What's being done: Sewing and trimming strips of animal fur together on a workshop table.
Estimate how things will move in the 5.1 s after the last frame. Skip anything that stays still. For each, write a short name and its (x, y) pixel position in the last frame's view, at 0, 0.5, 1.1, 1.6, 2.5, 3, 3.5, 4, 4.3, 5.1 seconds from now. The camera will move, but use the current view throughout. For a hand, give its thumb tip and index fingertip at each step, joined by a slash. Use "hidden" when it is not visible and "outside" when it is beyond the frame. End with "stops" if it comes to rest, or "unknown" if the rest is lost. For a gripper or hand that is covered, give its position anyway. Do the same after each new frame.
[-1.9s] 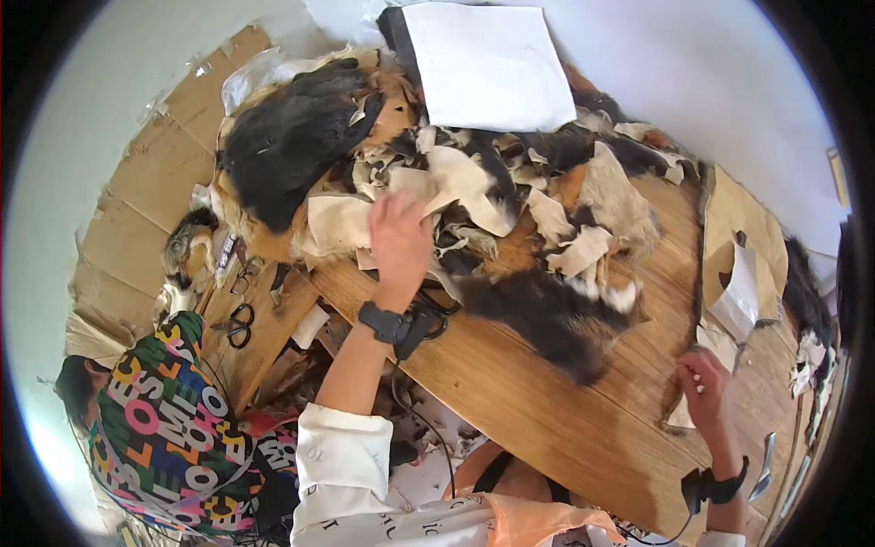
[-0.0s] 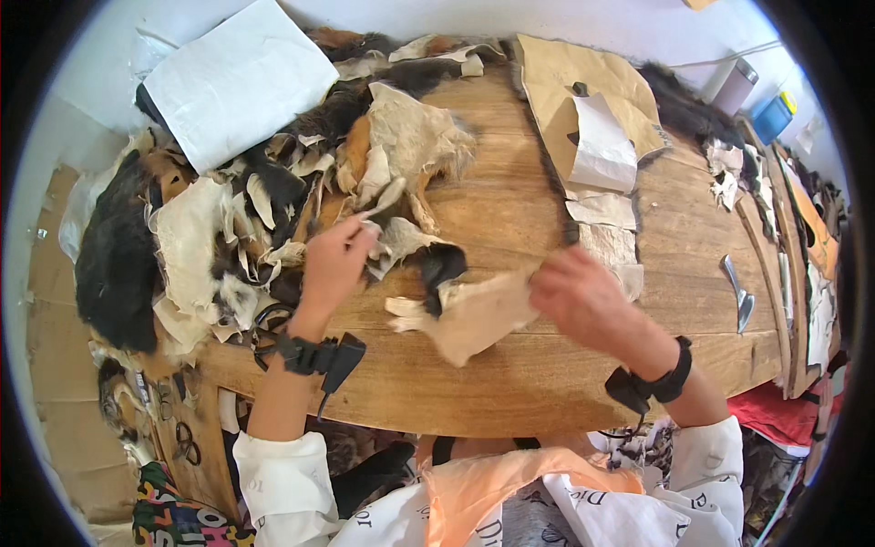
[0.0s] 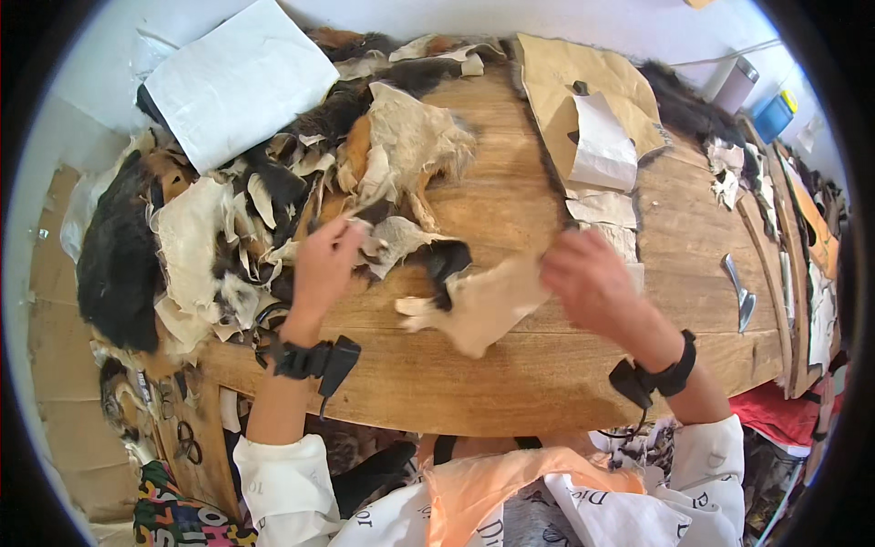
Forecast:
tapered dark fur piece with tan backing: (485, 304) (524, 275) stops
narrow black fur strip: (417, 246) (418, 245) (413, 236) (450, 261) (562, 216) (728, 167) (747, 203) stops
large ragged beige hide: (414, 144) (414, 144) (414, 144) (414, 144) (414, 144) (422, 137) (494, 153) stops
long black and brown fur piece: (335, 112) (335, 112) (335, 112) (335, 112) (335, 112) (335, 112) (335, 112) (348, 103) (456, 214) (453, 256)
left hand: (359, 235)/(360, 227) (364, 282)/(377, 245) (370, 251)/(376, 248) (432, 281)/(456, 274) (471, 243)/(468, 235) (424, 158)/(421, 140) (377, 126)/(373, 119) (314, 110)/(311, 113) (367, 200)/(373, 180) (283, 135)/(285, 125)
right hand: (554, 285)/(552, 281) (491, 253)/(496, 225) (471, 244)/(476, 201) (496, 183)/(461, 184) (631, 196)/(627, 198) (757, 209)/(763, 194) (709, 245)/(705, 237) (696, 251)/(696, 246) (695, 250)/(695, 244) (701, 253)/(700, 250)

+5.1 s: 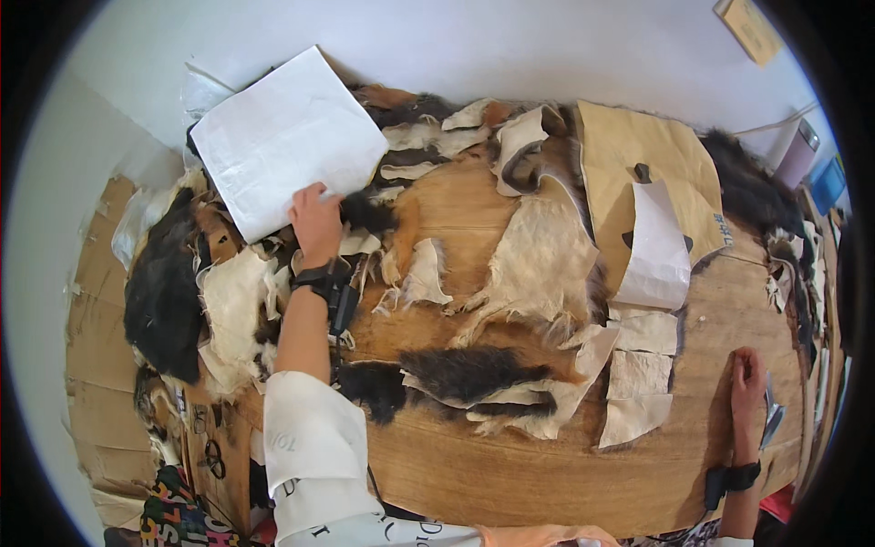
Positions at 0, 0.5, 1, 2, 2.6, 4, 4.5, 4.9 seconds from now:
small black fur scrap with cream backing: (358, 216) (328, 223) hidden hidden hidden hidden hidden hidden
white paper sheet: (288, 142) (318, 147) (320, 154) stops
triangular ginger fur piece: (405, 230) (405, 230) (405, 230) (629, 396) (618, 463) (562, 499) (607, 498) (612, 466)
left hand: (332, 204)/(334, 193) (306, 217)/(315, 232) (363, 238)/(358, 244) (589, 390)/(605, 344) (599, 503)/(618, 480) (564, 428)/(542, 443) (585, 472)/(563, 485) (586, 451)/(566, 460)
right hand: (742, 360)/(742, 357) (739, 358)/(739, 355) (740, 358)/(739, 352) (665, 407)/(665, 362) (654, 454)/(661, 451) (577, 531)/(604, 522) (645, 489)/(648, 489) (656, 432)/(664, 433)

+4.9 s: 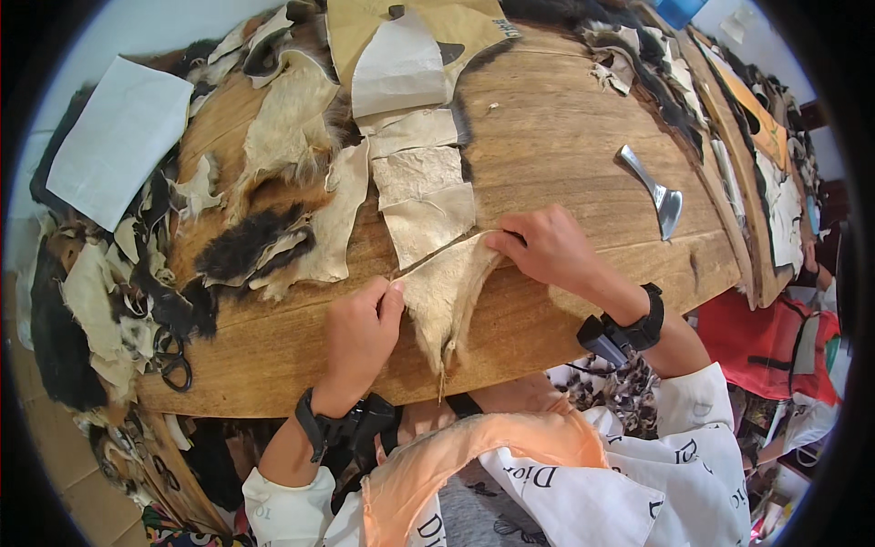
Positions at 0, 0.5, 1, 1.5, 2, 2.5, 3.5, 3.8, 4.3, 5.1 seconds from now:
triangular ginger fur piece: (443, 294) (443, 291) (440, 295) (441, 330) (440, 321) (444, 322) (445, 289) (445, 295) (452, 289) (402, 286)
brown paper pattern with white underside: (405, 44) (405, 44) (411, 35) (416, 102) (409, 107) (407, 109) (409, 43) stops
left hand: (401, 285)/(389, 304) (325, 148)/(316, 148) (385, 77)/(391, 89) (416, 292)/(437, 274) (405, 297)/(428, 275) (404, 301)/(430, 275) (424, 263)/(420, 245) (424, 265)/(421, 245) (427, 258)/(426, 251) (380, 256)/(381, 243)
right hand: (489, 241)/(507, 243) (483, 240)/(507, 236) (479, 242)/(505, 239) (482, 238)/(502, 235) (488, 233)/(501, 228) (515, 267)/(489, 255) (515, 266)/(498, 259) (466, 246)/(461, 232) (457, 248)/(456, 237) (740, 211)/(738, 207)

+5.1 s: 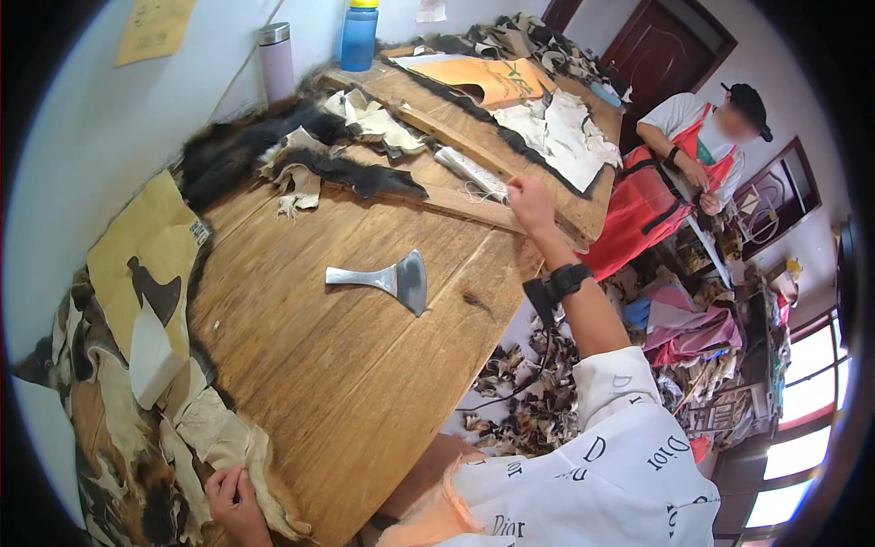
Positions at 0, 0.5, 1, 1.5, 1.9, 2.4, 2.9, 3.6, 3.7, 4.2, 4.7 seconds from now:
needle with white thread: (507, 191) (503, 190) (539, 198) (512, 203) (289, 212) (244, 448) (245, 454) (241, 464) (243, 465) (332, 292) (422, 253)
left hand: (237, 477)/(232, 468) (251, 478)/(245, 467) (244, 478)/(238, 467) (245, 480)/(240, 472) (251, 472)/(245, 464) stops
right hand: (505, 189)/(503, 186) (508, 179)/(510, 184) (548, 177)/(546, 181) (516, 189)/(517, 192) (301, 198)/(285, 198) (251, 438)/(247, 437) (251, 447)/(236, 437) (271, 462)/(247, 460) (271, 467)/(251, 466) (340, 230)/(324, 233) (433, 218)/(416, 201)

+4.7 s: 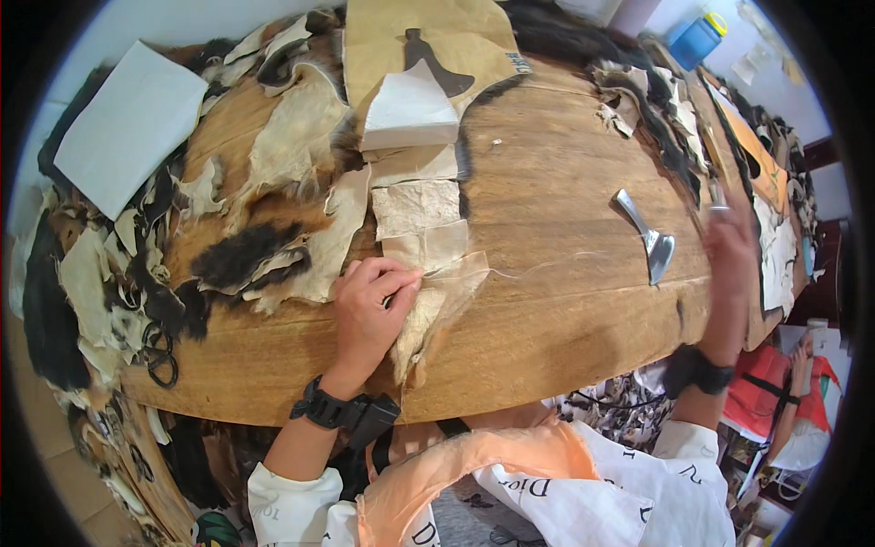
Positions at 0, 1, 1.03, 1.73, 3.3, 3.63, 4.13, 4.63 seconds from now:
needle with white thread: (690, 246) (499, 373) (501, 377) (443, 295) (478, 364) (457, 317) (563, 350) (460, 327)
left hand: (412, 285)/(417, 272) (414, 288)/(424, 273) (415, 288)/(424, 274) (417, 278)/(411, 261) (413, 279)/(410, 277) (417, 285)/(413, 277) (404, 276)/(399, 276) (410, 299)/(405, 275)
right hand: (717, 232)/(715, 211) (539, 378)/(523, 381) (540, 380)/(522, 385) (458, 309)/(450, 301) (499, 376)/(492, 379) (481, 330)/(473, 327) (584, 364)/(581, 367) (464, 331)/(455, 329)

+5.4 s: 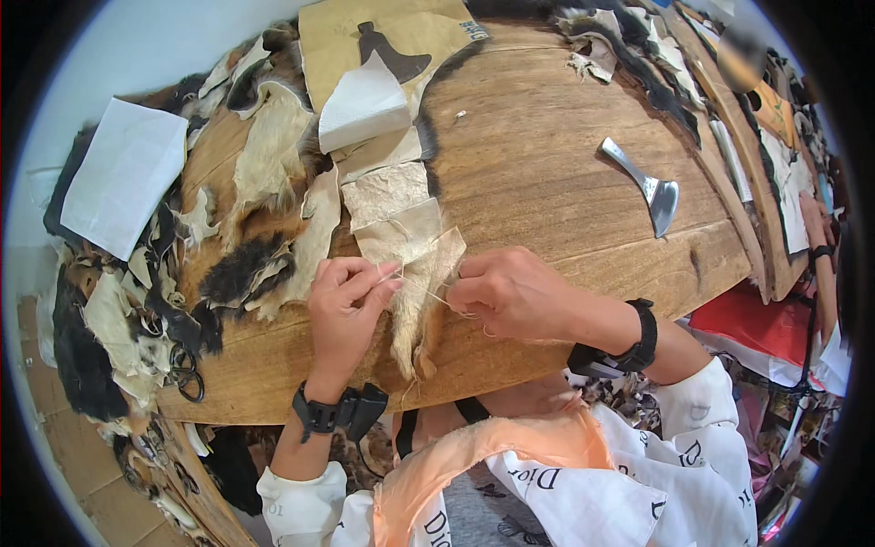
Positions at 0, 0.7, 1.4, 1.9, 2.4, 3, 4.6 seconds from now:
triangular ginger fur piece: (420, 294) (414, 308) (387, 307) (397, 301) (428, 289) (428, 327) (442, 299)
needle with white thread: (435, 295) (551, 281) (746, 184) (727, 189) (711, 207) stops
left hand: (400, 290)/(394, 269) (427, 287)/(429, 272) (390, 257)/(384, 267) (394, 252)/(389, 262) (399, 285)/(408, 256) (419, 295)/(428, 255) (417, 292)/(425, 248)
right hand: (475, 310)/(468, 305) (554, 286)/(547, 280) (746, 184)/(747, 183) (740, 183)/(738, 187) (503, 282)/(495, 271) (453, 308)/(435, 300) (500, 319)/(488, 312)

